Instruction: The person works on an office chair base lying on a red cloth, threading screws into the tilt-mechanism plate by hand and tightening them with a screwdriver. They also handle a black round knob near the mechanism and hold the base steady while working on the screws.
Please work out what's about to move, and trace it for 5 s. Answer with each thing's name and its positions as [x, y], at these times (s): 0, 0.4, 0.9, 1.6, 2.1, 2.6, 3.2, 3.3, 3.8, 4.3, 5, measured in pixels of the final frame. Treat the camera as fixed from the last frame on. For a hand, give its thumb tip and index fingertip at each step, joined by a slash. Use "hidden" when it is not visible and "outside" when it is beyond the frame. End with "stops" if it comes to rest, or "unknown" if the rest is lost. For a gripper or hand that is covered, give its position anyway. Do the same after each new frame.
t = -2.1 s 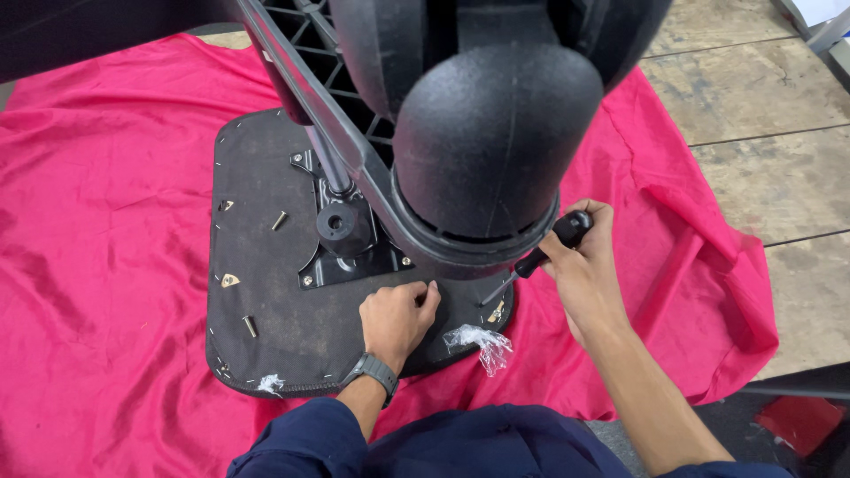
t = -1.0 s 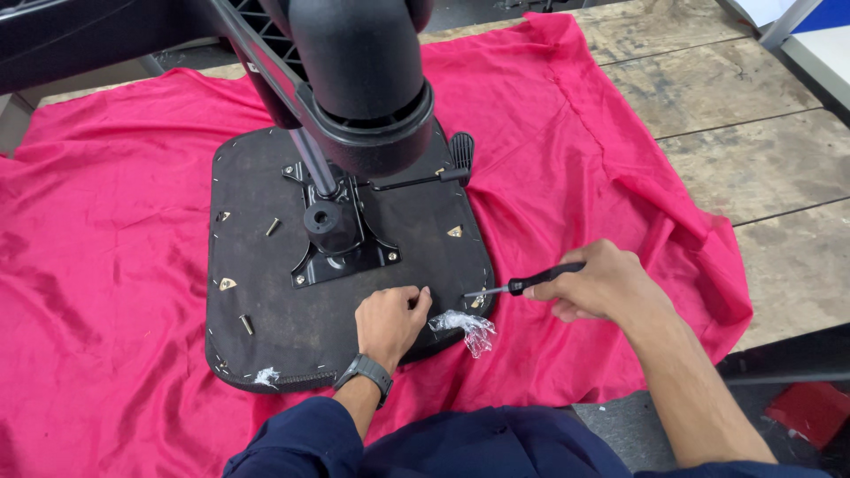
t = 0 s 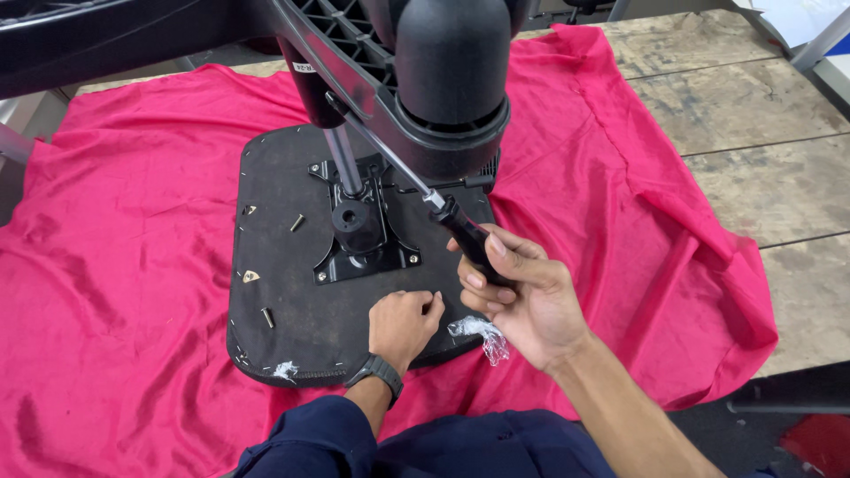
black-handled screwdriver: [449, 216] [443, 214] [503, 193] [525, 189] [514, 213] [541, 234] [538, 242] [537, 244] [534, 246] [529, 216] [509, 197]
black star-shaped wheeled chair base: [305, 33] [305, 27] [309, 20] [296, 18] [299, 28] stops
left hand: [438, 294]/[428, 311] [438, 292]/[427, 312] [437, 290]/[427, 309] [440, 292]/[431, 311] [440, 291]/[432, 307] [441, 288]/[435, 304] [438, 281]/[431, 295] [438, 280]/[430, 295] [438, 280]/[430, 298] [440, 275]/[433, 298] [449, 273]/[440, 306]
right hand: [493, 239]/[455, 244] [493, 237]/[450, 242] [543, 216]/[495, 224] [563, 212]/[520, 219] [552, 213]/[533, 235] [546, 236]/[565, 225] [543, 246]/[560, 233] [542, 249]/[557, 235] [539, 248]/[554, 232] [528, 215]/[546, 196] [496, 197]/[510, 170]

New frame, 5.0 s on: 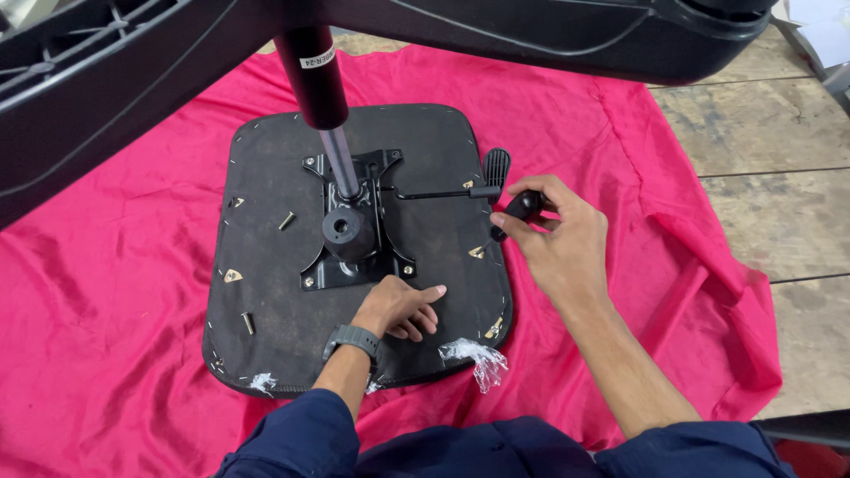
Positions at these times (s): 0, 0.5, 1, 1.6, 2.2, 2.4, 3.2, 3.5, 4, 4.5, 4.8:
black-handled screwdriver: [511, 219] [510, 211] [510, 203] [518, 206] [511, 209] [511, 209] [499, 207] [510, 212] [525, 231] stops
left hand: [441, 286]/[429, 319] [451, 306]/[435, 336] [448, 302]/[433, 335] stops
right hand: [497, 217]/[516, 190] [495, 195]/[513, 175] [499, 188]/[514, 156] [525, 193]/[535, 152] [516, 197]/[526, 160] [522, 198]/[523, 159] [501, 202]/[508, 164] [505, 192]/[517, 181] [532, 194]/[549, 225] [531, 222]/[545, 201] [526, 213]/[548, 215]

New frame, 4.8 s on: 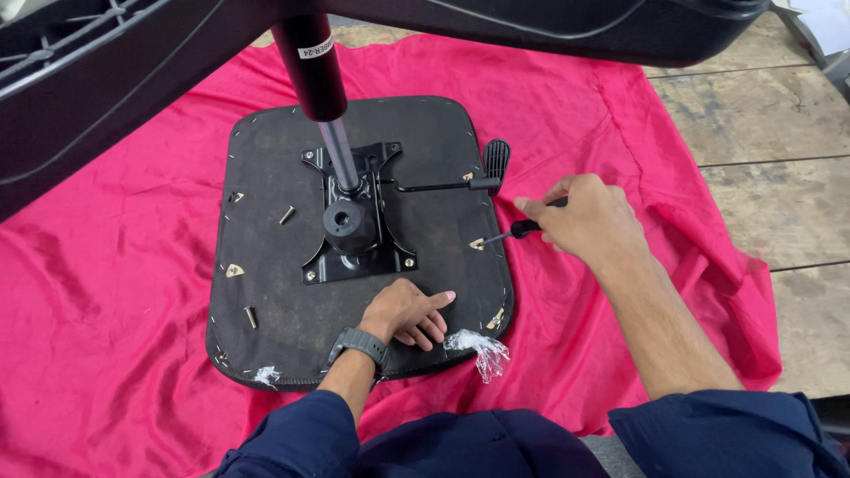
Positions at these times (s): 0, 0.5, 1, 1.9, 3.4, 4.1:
black-handled screwdriver: [529, 226] [530, 225] [531, 222] [532, 227] [522, 210] [508, 224]
left hand: [449, 293]/[438, 329] [449, 293]/[438, 330] [449, 293]/[438, 330] [449, 294]/[439, 330] [504, 220]/[487, 169] [540, 232]/[540, 197]
right hand: [530, 205]/[552, 207] [536, 230]/[549, 199] [542, 224]/[555, 198] [538, 212]/[551, 206] [509, 223]/[530, 162] [544, 266]/[519, 289]

